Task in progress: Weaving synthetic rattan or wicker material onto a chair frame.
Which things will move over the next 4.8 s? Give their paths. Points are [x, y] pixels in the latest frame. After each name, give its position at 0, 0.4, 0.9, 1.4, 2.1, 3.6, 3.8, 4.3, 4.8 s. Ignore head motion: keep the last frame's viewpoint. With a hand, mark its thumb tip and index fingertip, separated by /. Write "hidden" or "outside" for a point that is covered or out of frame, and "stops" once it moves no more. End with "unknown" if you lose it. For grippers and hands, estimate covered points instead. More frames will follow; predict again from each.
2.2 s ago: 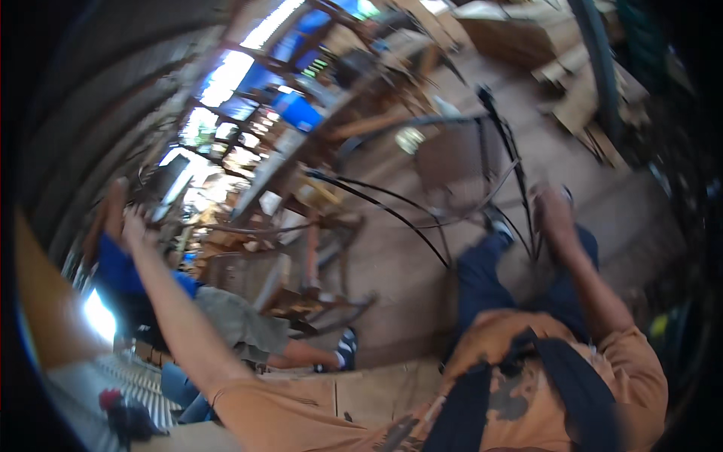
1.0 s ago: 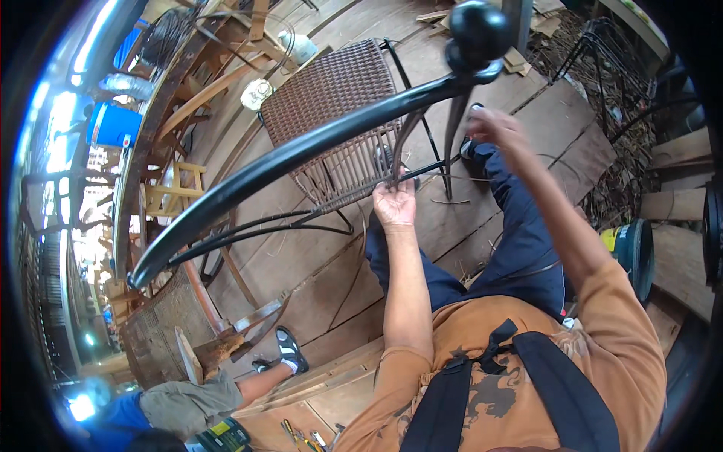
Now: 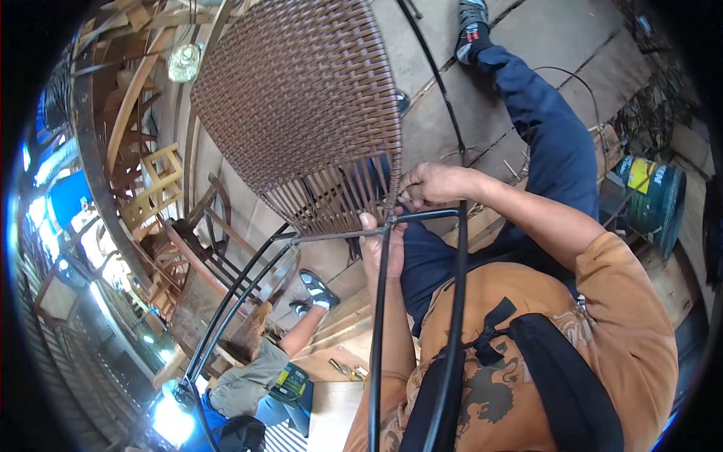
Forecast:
black metal chair with brown woven seat: [311, 130] [293, 148] [311, 134] [311, 131] [327, 127] [324, 125] [323, 128] [308, 149] [305, 145]
long brown synthetic rattan strand: [571, 75] [565, 69] [558, 67] [543, 71] [553, 63] [540, 58] [539, 56] [527, 67] [528, 67]
left hand: [363, 216]/[379, 201] [370, 219]/[383, 203] [369, 223]/[383, 215] [369, 216]/[381, 198] [371, 212]/[384, 197] [366, 210]/[380, 196] [376, 213]/[383, 195] [391, 223]/[393, 205] [385, 225]/[388, 216]
right hand: [408, 196]/[405, 201] [405, 185]/[398, 189] [414, 202]/[408, 209] [432, 204]/[436, 197] [403, 163]/[404, 155] [411, 188]/[411, 199] [411, 193]/[412, 202] [440, 196]/[432, 192] [444, 190]/[449, 190]

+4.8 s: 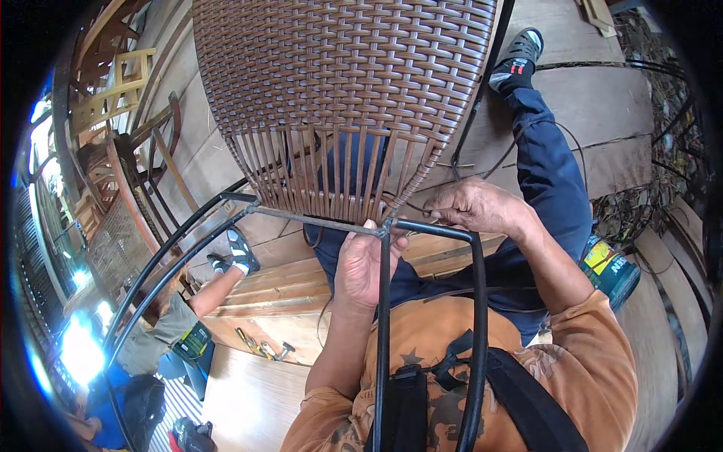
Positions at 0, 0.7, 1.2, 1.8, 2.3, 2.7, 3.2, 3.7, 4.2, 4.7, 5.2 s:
black metal chair with brown woven seat: [337, 102] [335, 106] [332, 105] [355, 96] [376, 84] [355, 86] [336, 91] [336, 91] [336, 91] [336, 91] [328, 64]
long brown synthetic rattan strand: [548, 122] [517, 131] [521, 130] [561, 110] [578, 121] [568, 117] [552, 111] [565, 172] [405, 200] [555, 158] [448, 167]
left hand: [366, 228]/[374, 219] [370, 207]/[382, 186] [372, 211]/[382, 195] [359, 220]/[370, 209] [361, 224]/[378, 208] [365, 218]/[369, 202] [393, 139]/[400, 132] [374, 189]/[375, 176] [400, 223]/[409, 237] [384, 259]/[397, 277] [376, 362]/[367, 297]
right hand: [441, 211]/[443, 212] [433, 230]/[413, 219] [428, 214]/[421, 206] [413, 200]/[413, 209] [422, 199]/[415, 199] [414, 171]/[414, 170] [382, 142]/[382, 129] [618, 182]/[603, 175] [440, 206]/[437, 200] [483, 230]/[481, 197] [453, 253]/[457, 221]

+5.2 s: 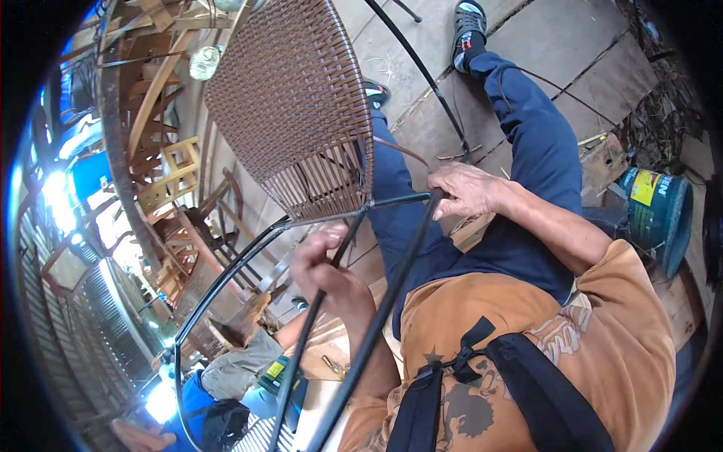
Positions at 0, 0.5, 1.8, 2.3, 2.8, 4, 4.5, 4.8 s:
black metal chair with brown woven seat: [299, 119] [254, 137] [213, 157] [215, 156] [186, 184] [216, 171] [208, 166] [212, 166]
long brown synthetic rattan strand: [404, 150] [404, 150] [404, 150] [372, 195] [441, 198] [398, 173] [374, 192] [362, 170]
left hand: [315, 277]/[323, 245] [195, 306]/[225, 294] [195, 319]/[220, 319] [196, 316]/[219, 316] [192, 317]/[210, 322] [193, 315]/[214, 317] [195, 318]/[217, 318] [195, 321]/[219, 321]
right hand: [432, 216]/[441, 192] [359, 243]/[393, 207] [300, 190]/[285, 203] [300, 214]/[302, 220] [320, 241]/[324, 229] [300, 241]/[306, 255] [300, 223]/[297, 219] [302, 226]/[293, 227]

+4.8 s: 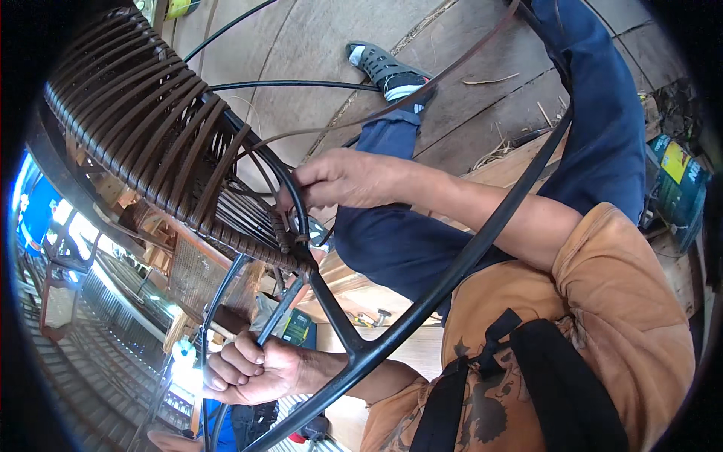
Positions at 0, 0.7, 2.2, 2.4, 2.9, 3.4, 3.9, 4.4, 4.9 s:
black metal chair with brown woven seat: [152, 136] [187, 132] [199, 90] [210, 64] [244, 26] [215, 39] [225, 57] [212, 35] [220, 48]
long brown synthetic rattan strand: [395, 107] [420, 89] [470, 107] [376, 133] [444, 110] [483, 111] [488, 120] [461, 115] [484, 94]
left hand: [199, 394]/[228, 387] [202, 394]/[228, 382] [224, 408]/[257, 395] [215, 403]/[250, 395] [243, 401]/[263, 367] [372, 223]/[370, 193] [405, 217]/[377, 197] [354, 219]/[373, 198] [362, 218]/[378, 196]
right hand: [305, 206]/[289, 208] [315, 219]/[308, 222] [345, 202]/[334, 208] [342, 210]/[337, 215] [372, 173]/[361, 157] [367, 184]/[364, 205] [360, 209]/[357, 197] [361, 218]/[347, 207] [384, 217]/[385, 208]

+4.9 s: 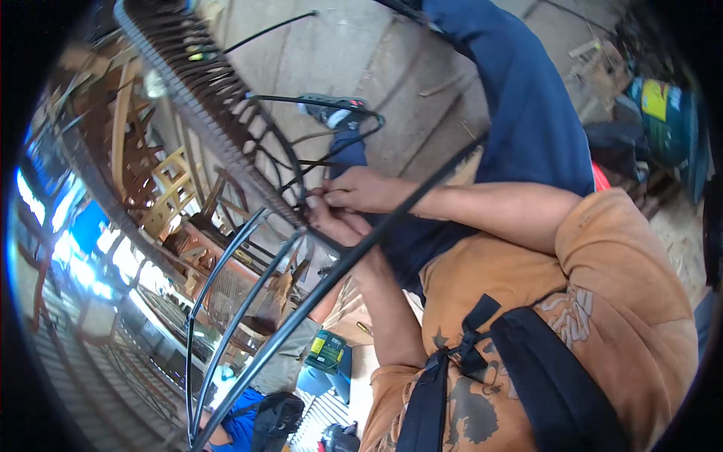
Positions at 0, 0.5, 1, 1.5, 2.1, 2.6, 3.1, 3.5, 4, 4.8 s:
black metal chair with brown woven seat: [215, 113] [206, 164] [223, 159] [227, 112] [219, 96] [217, 98] [215, 98] [191, 157] [193, 160] [219, 114]
long brown synthetic rattan strand: [390, 96] [394, 106] [334, 261] [355, 114] [352, 61] [380, 48] [368, 57] [372, 212] [382, 205] [329, 81]
left hand: [310, 200]/[324, 186] [317, 216]/[321, 191] [318, 204]/[325, 199] [317, 202]/[333, 209] [296, 245]/[287, 241] [297, 247]/[288, 246] [323, 252]/[301, 242] [337, 232]/[313, 222] [332, 231]/[309, 223] [294, 243]/[282, 234]
right hand: [330, 200]/[339, 198] [356, 178]/[361, 176] [387, 149]/[391, 144] [311, 197]/[306, 203] [310, 194]/[308, 192] [308, 199]/[303, 196] [320, 191]/[321, 191] [326, 179]/[318, 183] [326, 191]/[321, 196] [305, 195]/[300, 197]

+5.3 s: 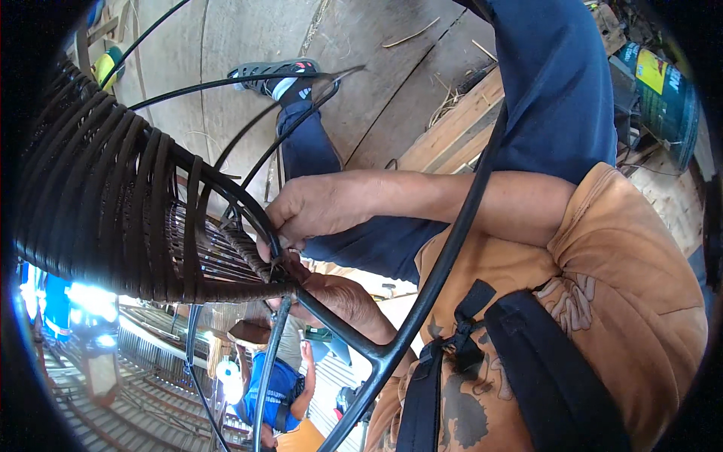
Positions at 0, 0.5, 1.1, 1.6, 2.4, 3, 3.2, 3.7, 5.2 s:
black metal chair with brown woven seat: [119, 209] [120, 200] [96, 178] [83, 212] [69, 194] stops
long brown synthetic rattan strand: [265, 113] [254, 124] [293, 109] [309, 108] [330, 7] [377, 58] [352, 275] [308, 242] [302, 274]
left hand: [283, 291]/[260, 275] [281, 285]/[259, 270] [301, 259]/[258, 263] [325, 278]/[292, 246] [367, 239]/[384, 240] [336, 233]/[346, 233] [371, 255]/[385, 266] [389, 281]/[384, 282] [316, 284]/[317, 271]
right hand: [282, 246]/[274, 253] [276, 231]/[270, 230] [310, 275]/[296, 262] [324, 283]/[338, 282] [324, 233]/[325, 224] [415, 215]/[422, 218] [367, 244]/[363, 228] [313, 266]/[332, 273] [325, 177]/[311, 163]

